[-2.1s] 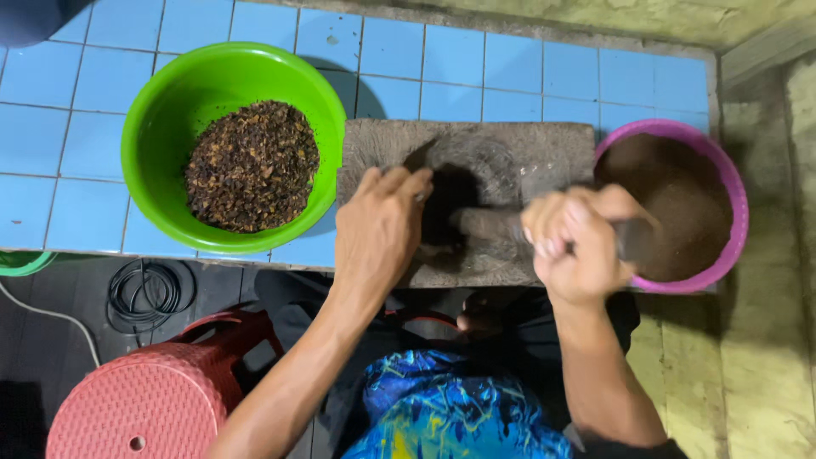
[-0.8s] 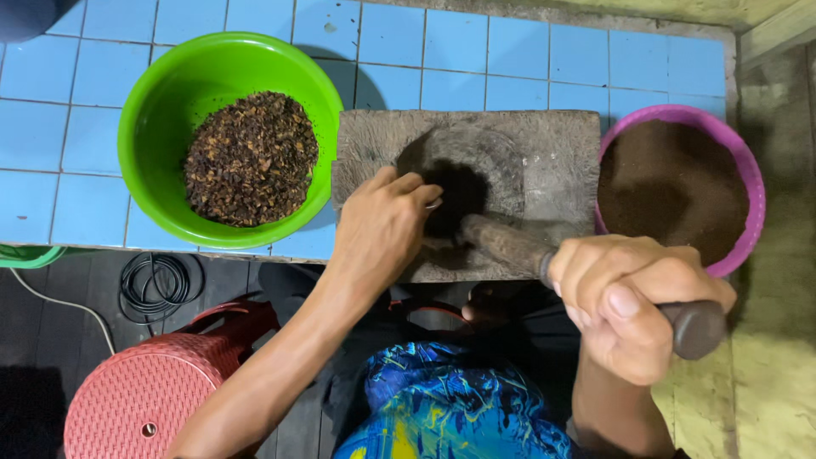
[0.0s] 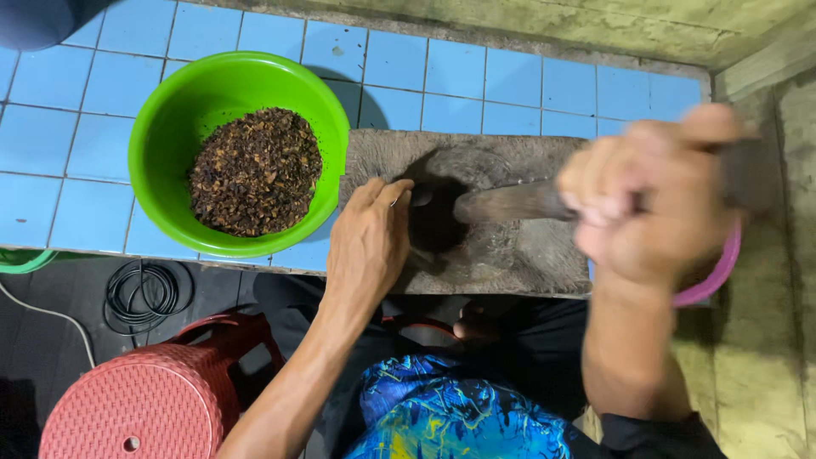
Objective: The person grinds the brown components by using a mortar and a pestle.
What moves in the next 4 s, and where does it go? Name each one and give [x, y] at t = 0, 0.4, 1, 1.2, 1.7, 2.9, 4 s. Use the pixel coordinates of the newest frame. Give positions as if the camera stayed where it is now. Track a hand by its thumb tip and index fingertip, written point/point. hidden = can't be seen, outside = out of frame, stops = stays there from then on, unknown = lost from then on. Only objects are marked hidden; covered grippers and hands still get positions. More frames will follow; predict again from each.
dark wooden pestle: [561, 199] [520, 214] [486, 220] [549, 252] [577, 284] [548, 256] [542, 255]
small metal spoon: [411, 199] [405, 198] [400, 202] [420, 203] hidden [424, 232] [427, 222]
left hand: [406, 195]/[411, 182] [403, 195]/[409, 190] [404, 202]/[412, 189] [417, 199]/[426, 194] [438, 200]/[441, 210] [434, 231]/[441, 222] [421, 212]/[437, 200]
right hand: [638, 149]/[629, 206] [578, 169]/[569, 211] [498, 186]/[507, 225] [611, 262]/[608, 295] [651, 312]/[634, 337] [629, 267]/[618, 278] [617, 265]/[598, 279]

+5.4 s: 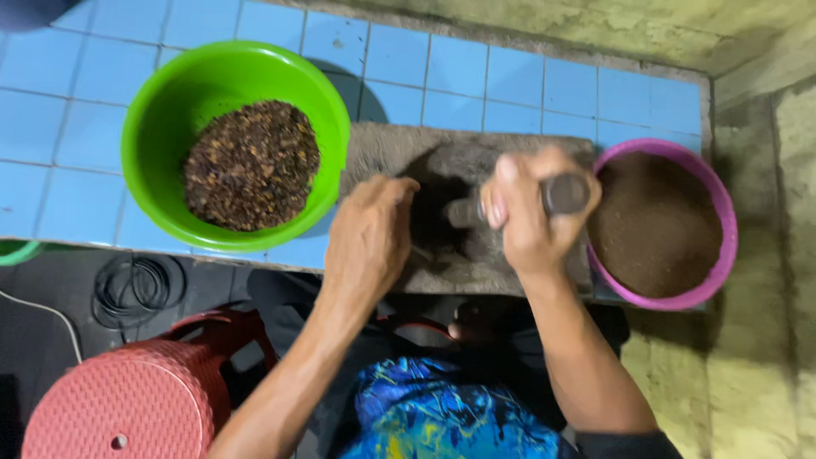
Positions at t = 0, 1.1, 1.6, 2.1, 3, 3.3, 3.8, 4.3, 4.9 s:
dark wooden pestle: [492, 207] [537, 220] [489, 222] [505, 232] [496, 215] [566, 225] [497, 249] [515, 236] [488, 204]
small metal spoon: hidden [399, 192] [398, 192] [401, 195] [405, 193] [411, 189] [419, 204] [414, 203] [390, 184]
left hand: [408, 194]/[419, 190] [386, 192]/[396, 182] [384, 191]/[394, 182] [388, 188]/[397, 184] [400, 193]/[410, 181] [397, 196]/[407, 182] [417, 198]/[434, 178] [414, 202]/[425, 200] [397, 185]/[404, 192]
right hand: [500, 159]/[506, 205] [576, 215]/[581, 239] [509, 202]/[516, 231] [542, 197]/[539, 237] [513, 174]/[521, 214] [622, 202]/[616, 238] [517, 229]/[524, 267] [543, 220]/[548, 256] [499, 152]/[513, 188]

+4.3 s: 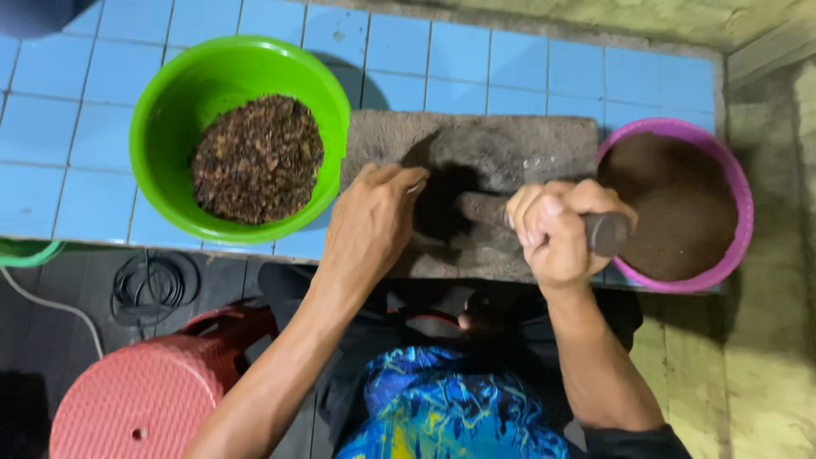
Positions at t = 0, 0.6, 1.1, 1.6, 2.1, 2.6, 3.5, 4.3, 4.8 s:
dark wooden pestle: [514, 215] [486, 184] [538, 166] [562, 200] [496, 201] [521, 191] [561, 238] [490, 183] [544, 182]
small metal spoon: [414, 189] [389, 169] [401, 177] [402, 184] [400, 180] [400, 179] hidden [393, 172] [406, 178]
left hand: [414, 188]/[425, 186] [395, 170]/[403, 177] [388, 172]/[402, 171] [386, 175]/[403, 178] [387, 171]/[402, 175] [388, 171]/[401, 175] [432, 180]/[437, 184] [395, 171]/[408, 167] [396, 169]/[408, 169]
right hand: [542, 198]/[548, 235] [495, 130]/[510, 166] [553, 159]/[589, 151] [655, 156]/[630, 193] [535, 163]/[536, 209] [537, 201]/[550, 216] [653, 247]/[641, 274] [507, 124]/[512, 175] [583, 128]/[578, 179]

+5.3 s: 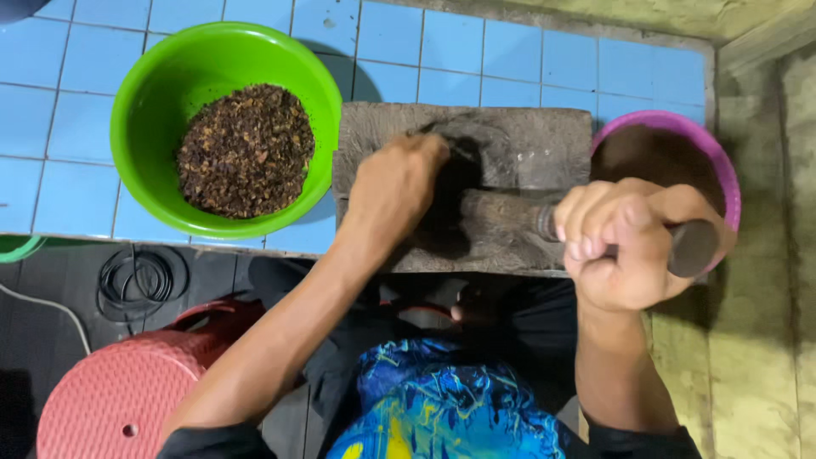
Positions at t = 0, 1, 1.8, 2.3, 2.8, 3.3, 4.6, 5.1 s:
dark wooden pestle: [548, 222] [522, 239] [537, 214] [485, 186] [568, 199] [513, 188] [517, 241] [571, 262]
small metal spoon: [414, 178] [438, 177] [406, 185] [400, 183] [403, 187] [401, 185] [425, 183] [434, 191]
left hand: [431, 161]/[439, 158] [438, 181]/[445, 177] [399, 180]/[411, 177] [395, 182]/[407, 175] [400, 191]/[412, 167] [403, 186]/[412, 165] [419, 183]/[432, 183] [457, 174]/[461, 175]
right hand: [626, 205]/[621, 231] [547, 230]/[550, 263] [598, 174]/[590, 220] [489, 136]/[497, 173] [694, 159]/[696, 184] [623, 145]/[571, 149] [548, 241]/[545, 277] [674, 315]/[643, 311]

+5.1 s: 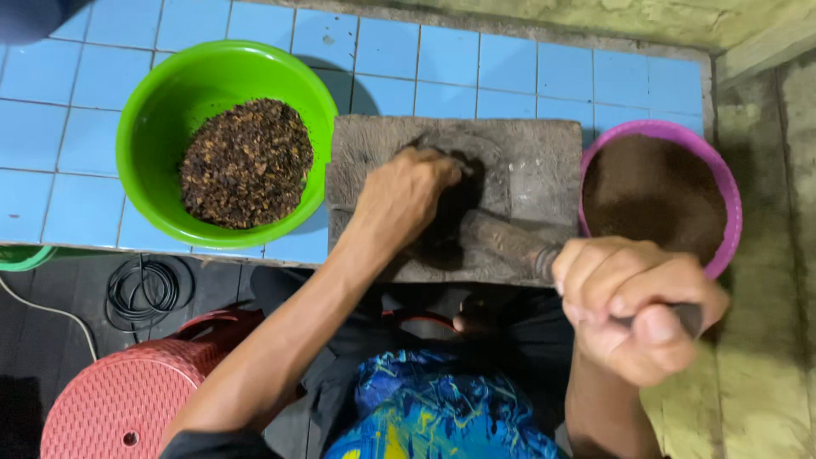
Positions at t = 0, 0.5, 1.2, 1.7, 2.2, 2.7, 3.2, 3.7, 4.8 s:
dark wooden pestle: [548, 264] [539, 238] [508, 213] [469, 195] [557, 218] [499, 228] [470, 203] [554, 260] [509, 254]
small metal spoon: [422, 195] [431, 203] [388, 184] [379, 180] [398, 183] [396, 183] [383, 174] [396, 181] [430, 179]
left hand: [447, 178]/[451, 179] [418, 206]/[433, 199] [391, 180]/[402, 178] [382, 177]/[394, 172] [386, 181]/[397, 179] [385, 181]/[396, 176] [376, 176]/[390, 168] [398, 179]/[408, 174] [427, 181]/[435, 185]
right hand: [647, 316]/[621, 312] [635, 271]/[607, 274] [563, 168]/[569, 204] [483, 142]/[492, 184] [650, 211]/[655, 227] [546, 212]/[550, 240] [491, 174]/[513, 203] [661, 283]/[671, 306] [543, 261]/[552, 288]

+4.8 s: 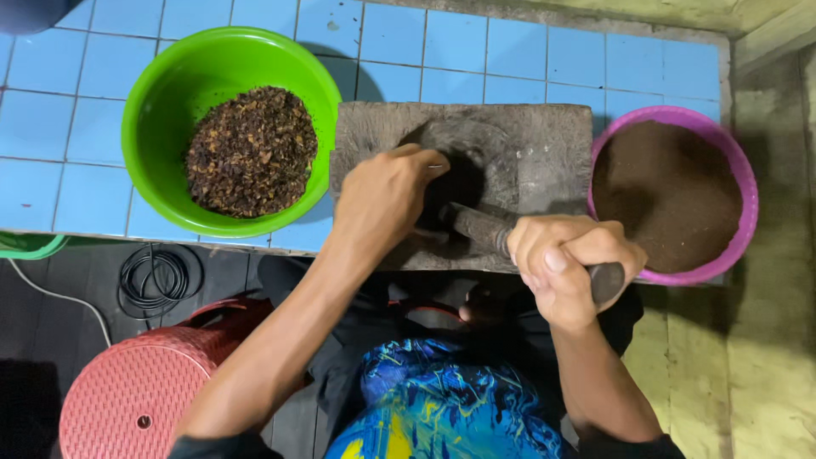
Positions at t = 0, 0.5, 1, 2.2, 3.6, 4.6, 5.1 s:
dark wooden pestle: [514, 242] [560, 192] [504, 207] [503, 174] [529, 248] [598, 240] [579, 260]
small metal spoon: [435, 167] [396, 175] [396, 177] [388, 178] hidden hidden [428, 221]
left hand: [431, 168]/[440, 173] [382, 174]/[398, 166] [385, 173]/[395, 170] [374, 172]/[387, 167] [444, 178]/[445, 188] [403, 191]/[440, 177] [403, 231]/[438, 210]
right hand: [548, 249]/[558, 277] [590, 177]/[683, 170] [547, 179]/[550, 203] [530, 128]/[534, 165] [525, 247]/[536, 281] [637, 262]/[683, 276] [684, 291]/[666, 306]

